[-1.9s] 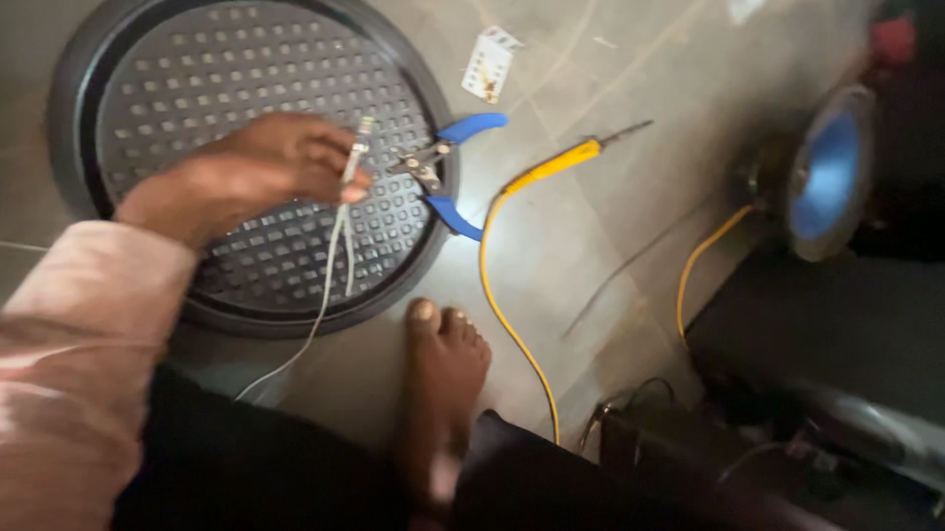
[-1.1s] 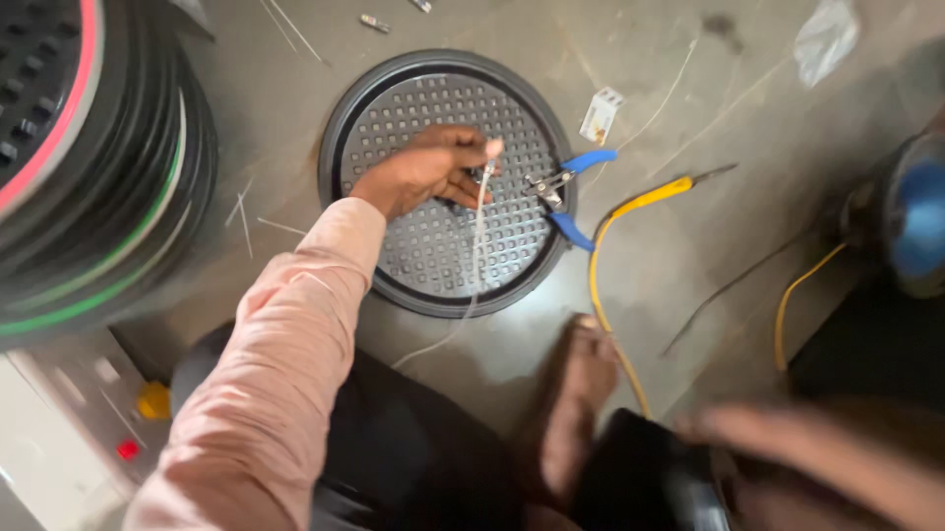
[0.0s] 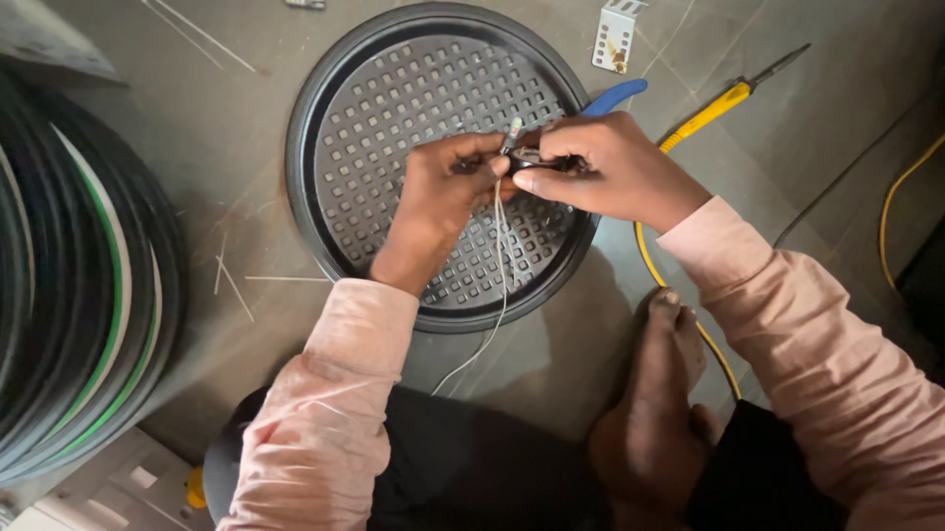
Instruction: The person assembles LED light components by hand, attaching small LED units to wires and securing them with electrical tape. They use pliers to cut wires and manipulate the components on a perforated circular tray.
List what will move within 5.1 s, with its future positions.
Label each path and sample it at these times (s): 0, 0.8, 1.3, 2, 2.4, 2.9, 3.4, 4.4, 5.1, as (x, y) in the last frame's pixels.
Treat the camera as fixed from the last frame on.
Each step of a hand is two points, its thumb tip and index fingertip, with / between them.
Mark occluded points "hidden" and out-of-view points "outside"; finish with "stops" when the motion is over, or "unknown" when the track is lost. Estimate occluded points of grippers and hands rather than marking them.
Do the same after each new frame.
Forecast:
small LED bulb with white wires: (499, 214) (509, 225) (514, 219) (520, 231) (504, 217) (499, 219) (499, 214) (511, 222) (525, 216)
roll of black electrical tape: (524, 159) (484, 135) (488, 136) (542, 200) (528, 177) (518, 171) (530, 162) (497, 156) (483, 152)
left hand: (503, 162)/(512, 146) (509, 167)/(499, 153) (520, 171)/(508, 151) (505, 176)/(512, 143) (496, 155)/(498, 132) (486, 152)/(494, 141) (487, 152)/(501, 139) (516, 183)/(500, 119) (501, 161)/(505, 150)
right hand: (525, 185)/(557, 174) (535, 164)/(517, 139) (536, 134)/(532, 125) (532, 142)/(533, 126) (543, 176)/(539, 158) (530, 180)/(534, 156) (528, 175)/(533, 154) (529, 152)/(525, 129) (529, 156)/(517, 143)

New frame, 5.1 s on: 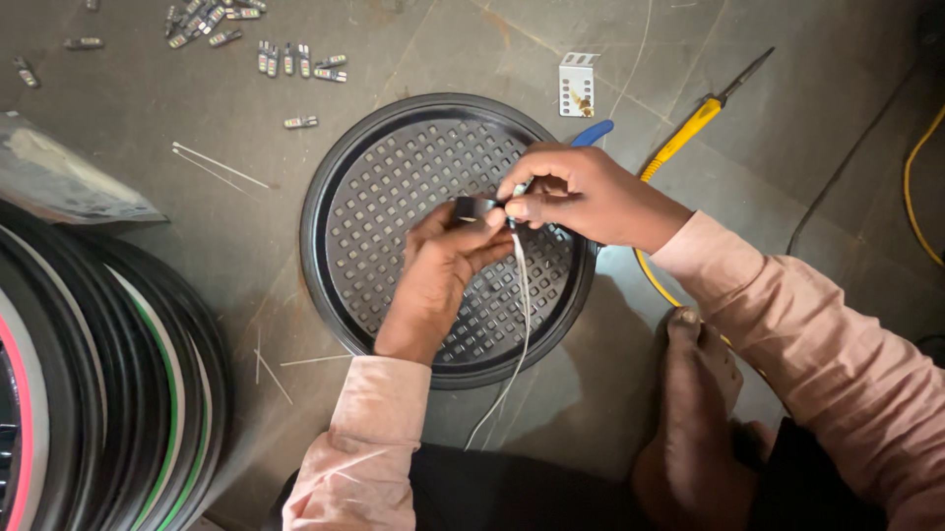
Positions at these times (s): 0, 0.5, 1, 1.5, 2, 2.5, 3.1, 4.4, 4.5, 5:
small LED bulb with white wires: (521, 263) (513, 259) (500, 265) (500, 269) (501, 267) (506, 280) (489, 269) (489, 270) (489, 266) (495, 273)
roll of black electrical tape: (472, 209) (475, 207) (477, 206) (492, 207) (503, 215) (512, 240) (523, 209) (535, 194) (537, 194) (528, 199)
left hand: (489, 216)/(494, 202) (491, 213)/(494, 193) (484, 213)/(485, 191) (495, 226)/(497, 188) (459, 203)/(493, 183) (492, 243)/(496, 193) (470, 219)/(478, 199) (480, 222)/(477, 202) (477, 221)/(476, 201) (482, 228)/(485, 205)
right hand: (515, 207)/(503, 197) (513, 208)/(521, 203) (513, 217)/(533, 214) (524, 222)/(546, 224) (523, 212)/(547, 223) (515, 194)/(524, 196) (509, 225)/(498, 202) (511, 213)/(519, 207) (512, 212)/(517, 204) (515, 213)/(511, 193)

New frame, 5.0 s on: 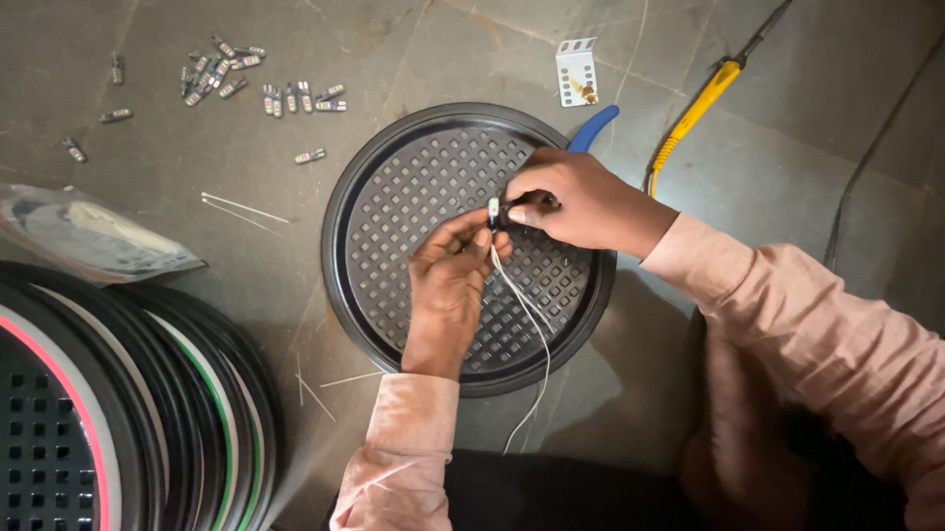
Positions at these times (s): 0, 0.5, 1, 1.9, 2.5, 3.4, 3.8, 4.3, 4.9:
small LED bulb with white wires: (505, 277) (514, 271) (525, 270) (529, 268) (525, 282) (517, 266) (519, 276) (521, 263) (518, 277)
roll of black electrical tape: (529, 202) (487, 197) (470, 199) (474, 247) (475, 254) (472, 235) (473, 237) (472, 241) (488, 231)
left hand: (487, 235)/(488, 213) (487, 239)/(466, 213) (497, 239)/(450, 199) (508, 266)/(473, 231) (503, 284)/(488, 234) (480, 240)/(481, 223) (475, 241)/(474, 232) (472, 241)/(471, 232) (457, 237)/(470, 228)
right hand: (517, 218)/(511, 199) (510, 210)/(498, 190) (496, 226)/(484, 203) (505, 228)/(498, 216) (501, 239)/(503, 220) (493, 218)/(497, 212) (506, 228)/(487, 208) (493, 217)/(491, 200) (512, 245)/(482, 227)

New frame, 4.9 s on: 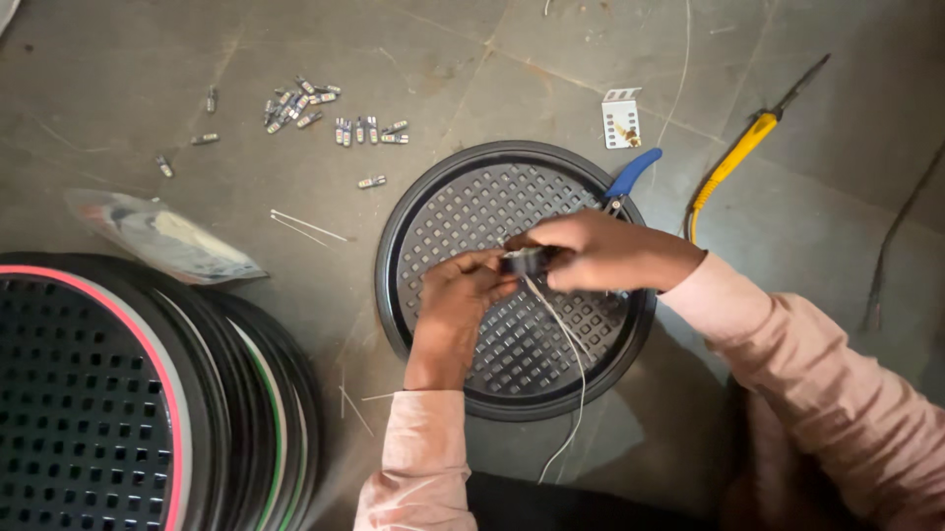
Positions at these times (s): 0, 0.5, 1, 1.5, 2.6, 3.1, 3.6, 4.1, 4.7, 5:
small LED bulb with white wires: (548, 307) (539, 313) (527, 313) (533, 323) (552, 355) (539, 357) (538, 322) (552, 319) (557, 317) (567, 320)
roll of black electrical tape: (524, 261) (532, 262) (542, 269) (551, 275) hidden hidden (562, 207) (590, 231) stops
left hand: (492, 265)/(505, 257) (509, 257)/(512, 248) (514, 260)/(514, 248) (506, 274)/(484, 257) (510, 236)/(517, 267) (501, 243)/(507, 263) (508, 268)/(514, 261) (531, 279)/(536, 259) (551, 282)/(559, 261) (550, 282)/(560, 261)
right hand: (545, 276)/(518, 258) (521, 282)/(508, 257) (544, 279)/(526, 260) (529, 287)/(532, 262) (541, 324)/(523, 299) (597, 420)/(609, 423) (551, 227)/(556, 205) (576, 279)/(557, 278) (578, 281)/(564, 288) (570, 284)/(558, 287)

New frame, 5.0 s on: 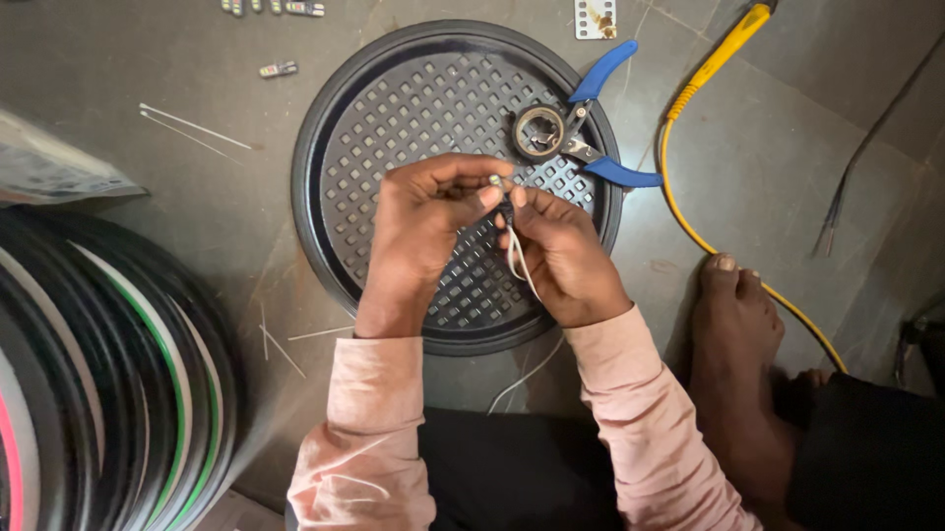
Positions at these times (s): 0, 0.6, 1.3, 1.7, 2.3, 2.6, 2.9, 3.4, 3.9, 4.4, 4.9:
small LED bulb with white wires: (514, 242) (499, 231) (515, 238) (530, 255) (510, 210) (491, 219) (498, 230) (498, 242) (507, 241) (501, 244) (493, 250)
left hand: (494, 198)/(504, 170) (494, 179)/(497, 153) (504, 184)/(518, 159) (507, 199)/(520, 175) (462, 167)/(473, 147) (436, 171)/(451, 156) (430, 180)/(457, 171) stops
right hand: (518, 199)/(504, 203) (506, 198)/(508, 191) (523, 194)/(505, 209) (529, 188)/(503, 212) (511, 241)/(508, 223) (513, 260)/(514, 239) (521, 263)/(530, 255) (543, 270)/(540, 258) (536, 285)/(543, 256) (546, 292)/(549, 284) (530, 305)/(538, 293)

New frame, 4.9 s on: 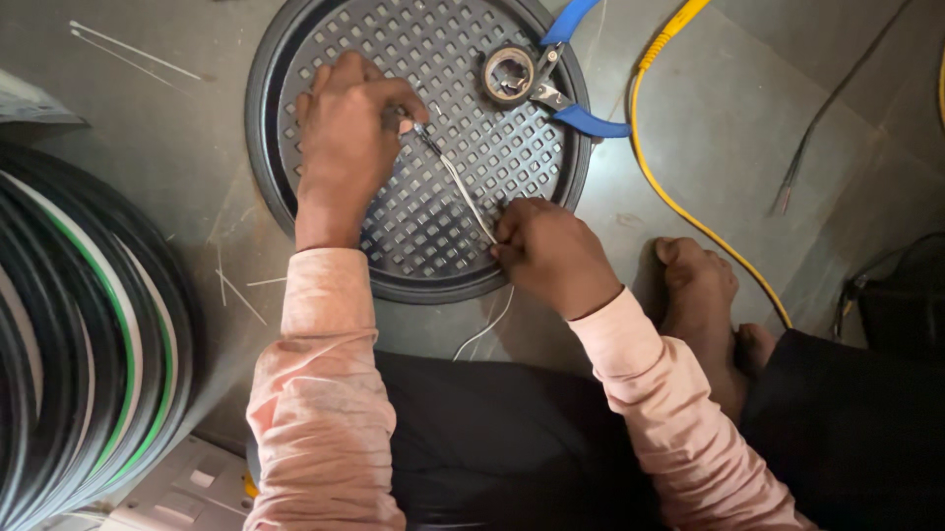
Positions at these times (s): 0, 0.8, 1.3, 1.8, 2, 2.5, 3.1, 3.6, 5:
thin white cable tie: (124, 59) (124, 59) (124, 59) (124, 59) (124, 59) (124, 59) (124, 59) hidden (474, 104)
left hand: (398, 115)/(421, 114) (404, 117)/(418, 113) (401, 120)/(416, 111) (407, 121)/(417, 114) (405, 126)/(418, 113) (402, 119)/(416, 112) (398, 109)/(414, 109) (367, 88)/(349, 58) (394, 117)/(415, 108)
right hand: (501, 250)/(509, 238) (508, 241)/(511, 231) (512, 245)/(516, 235) (509, 245)/(519, 239) (509, 241)/(517, 236) (505, 248)/(521, 232) (414, 40)/(454, 24) outside (505, 64)/(512, 68)

